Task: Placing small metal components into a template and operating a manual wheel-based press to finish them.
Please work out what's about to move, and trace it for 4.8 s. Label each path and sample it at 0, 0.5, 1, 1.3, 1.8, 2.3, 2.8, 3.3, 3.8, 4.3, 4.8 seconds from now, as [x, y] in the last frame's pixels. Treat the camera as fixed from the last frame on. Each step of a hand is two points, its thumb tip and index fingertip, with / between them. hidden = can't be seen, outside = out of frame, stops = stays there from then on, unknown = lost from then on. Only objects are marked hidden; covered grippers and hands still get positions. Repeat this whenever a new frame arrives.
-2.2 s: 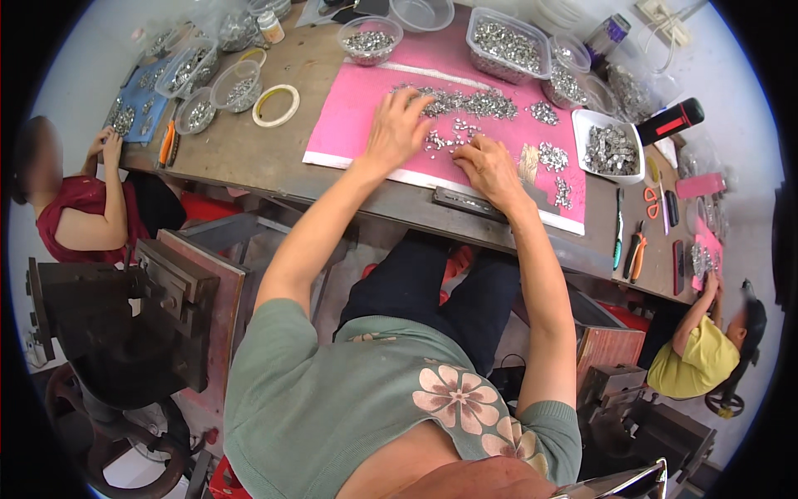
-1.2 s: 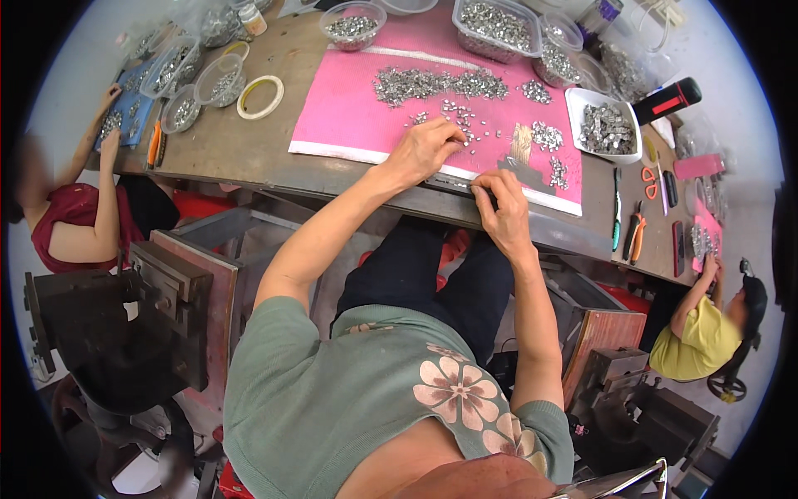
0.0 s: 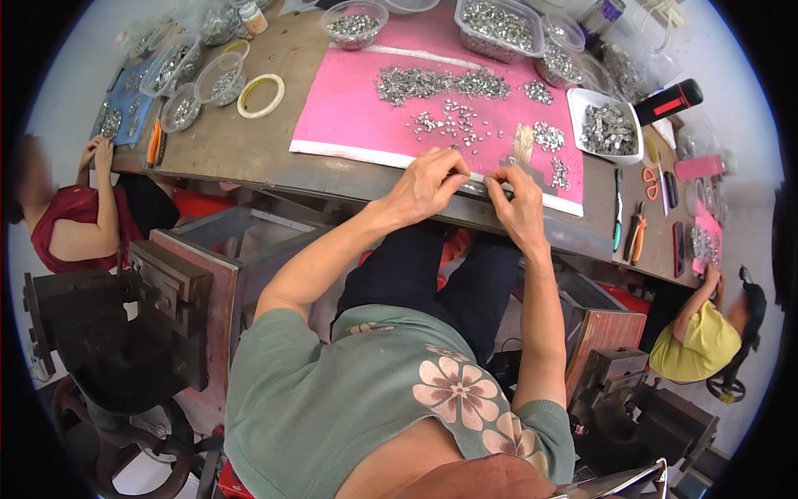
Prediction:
long dark metal template bar: [466, 186] [464, 186] [468, 188] [471, 190] [474, 190] [475, 190] [465, 186] [465, 186] [465, 184] [463, 183] [485, 192]
left hand: [462, 176]/[459, 171] [468, 188]/[466, 181] [472, 191]/[471, 182] [470, 190]/[468, 181] [472, 190]/[471, 181] [470, 194]/[472, 186] [449, 148]/[444, 140] [452, 148]/[449, 144] [454, 150]/[454, 148] [441, 146]/[441, 141] [478, 183]/[478, 179]
right hand: [488, 180]/[492, 178] [483, 189]/[487, 185] [488, 190]/[492, 186] [486, 189]/[490, 186] [488, 190]/[489, 183] [461, 147]/[461, 140] [478, 152]/[482, 150] [481, 162]/[483, 157] [490, 189]/[492, 186] [494, 191]/[495, 184] [527, 185]/[525, 178]

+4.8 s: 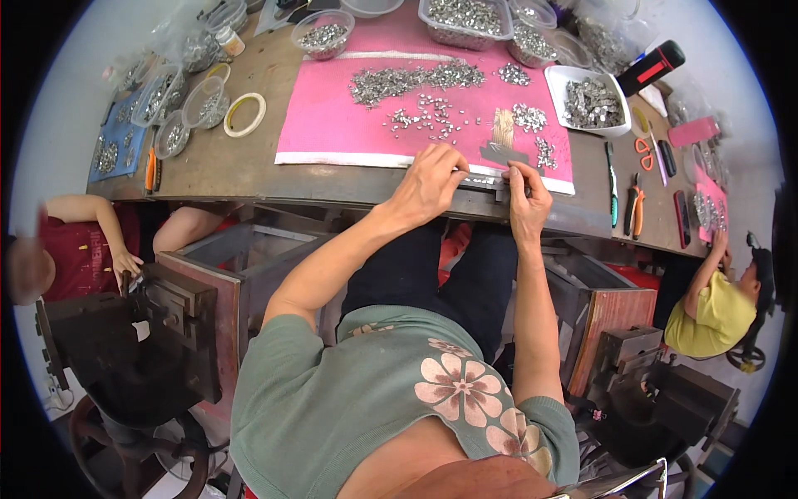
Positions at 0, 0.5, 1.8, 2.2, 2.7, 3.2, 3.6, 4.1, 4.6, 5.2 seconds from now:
long dark metal template bar: [471, 181] [474, 178] [622, 351] [619, 351] [625, 359] [628, 358] [626, 357] [627, 356] [628, 355] [615, 365]
left hand: [461, 172]/[461, 169] [468, 182]/[467, 176] [640, 328]/[649, 331] [639, 348]/[645, 341] [609, 367]/[624, 360] [604, 374]/[636, 345] [604, 381]/[634, 355] [607, 381]/[638, 356] [608, 378]/[639, 354] [615, 360]/[635, 356]
right hand: [513, 169]/[510, 163] [511, 167]/[509, 161] [599, 365]/[606, 381] [614, 422]/[627, 428] outside outside outside outside outside unknown

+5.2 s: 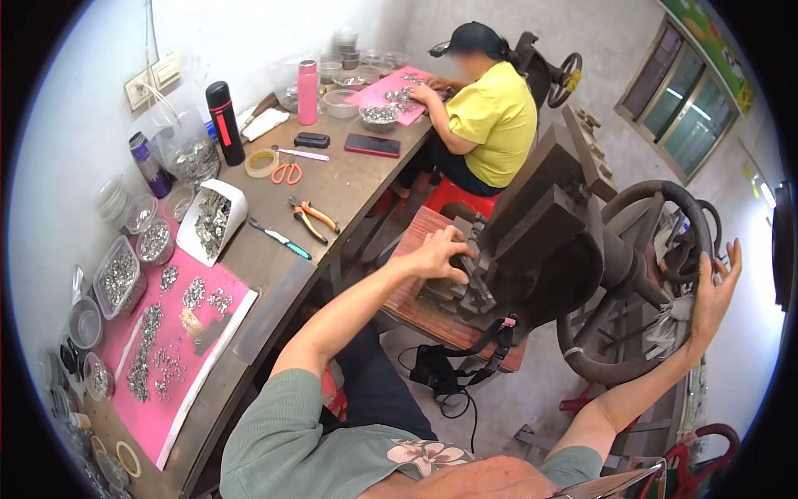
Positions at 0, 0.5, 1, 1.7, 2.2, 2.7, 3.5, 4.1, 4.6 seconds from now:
long dark metal template bar: [473, 274] [348, 304] [224, 376] [222, 366] [218, 381] [215, 381] [223, 374] stops
large dark press handwheel: [633, 282] [602, 298] stops
left hand: [461, 279]/[470, 251] [345, 316]/[334, 302] [226, 392]/[213, 385] [219, 381]/[206, 374] [205, 430]/[206, 422] [219, 400]/[197, 392] [228, 319]/[222, 295] [223, 319]/[220, 315] [225, 316]/[222, 312]
right hand: [711, 254]/[734, 240] [373, 315]/[354, 280] [245, 367]/[224, 357] [239, 361]/[221, 334] [238, 364]/[223, 344] [225, 354]/[219, 353] [243, 317]/[231, 312] [239, 309]/[232, 307] [235, 310]/[233, 306]

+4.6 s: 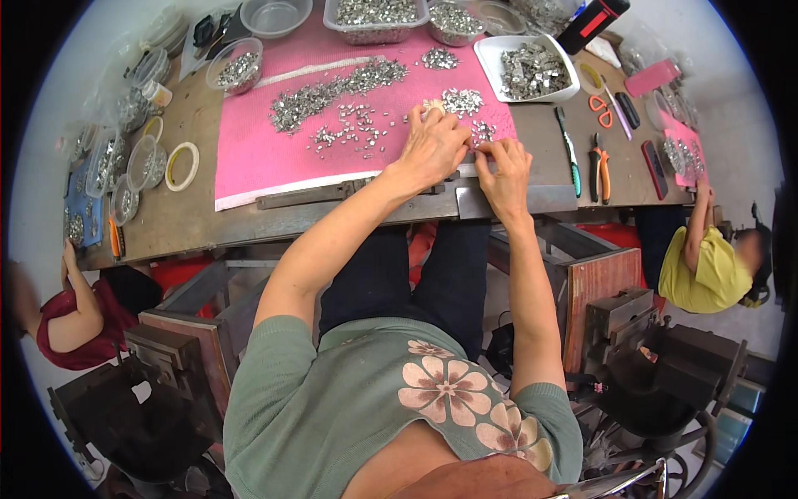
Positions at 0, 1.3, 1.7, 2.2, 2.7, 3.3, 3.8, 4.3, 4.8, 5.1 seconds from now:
long dark metal template bar: [416, 190] [415, 184] [399, 186] [409, 184] [397, 184] stops
left hand: [463, 146]/[464, 140] [412, 179]/[410, 172] [412, 183]/[413, 174] [402, 170]/[401, 162] [382, 171]/[381, 166] [370, 202]/[354, 178] [371, 202]/[354, 179] [370, 199]/[354, 177] [368, 194]/[351, 176] [308, 157]/[305, 152]
right hand: [478, 153]/[481, 149] [439, 172]/[443, 166] [433, 177]/[433, 171] [472, 125]/[475, 121] [417, 181]/[421, 174] [466, 135]/[464, 129] [469, 120]/[467, 116] [453, 144]/[455, 140] [437, 183]/[434, 173] [443, 188]/[434, 172]

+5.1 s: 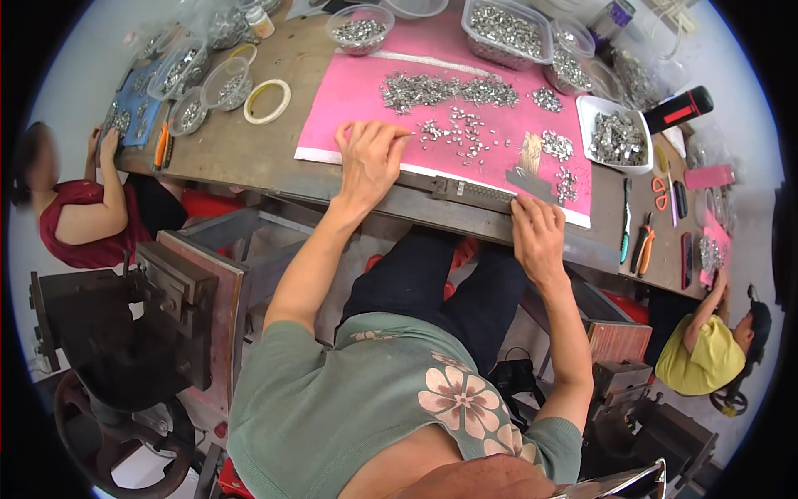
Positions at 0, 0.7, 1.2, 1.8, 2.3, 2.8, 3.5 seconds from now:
left hand: [407, 142]/[406, 137] [420, 135]/[418, 132] [467, 192]/[465, 186] [445, 130]/[443, 125] [425, 144]/[421, 138] stops
right hand: [517, 216]/[517, 200] [457, 142]/[463, 141] [498, 169]/[504, 170] [477, 194]/[482, 190] [471, 155]/[475, 151] [464, 142]/[466, 138] [473, 154]/[476, 150]

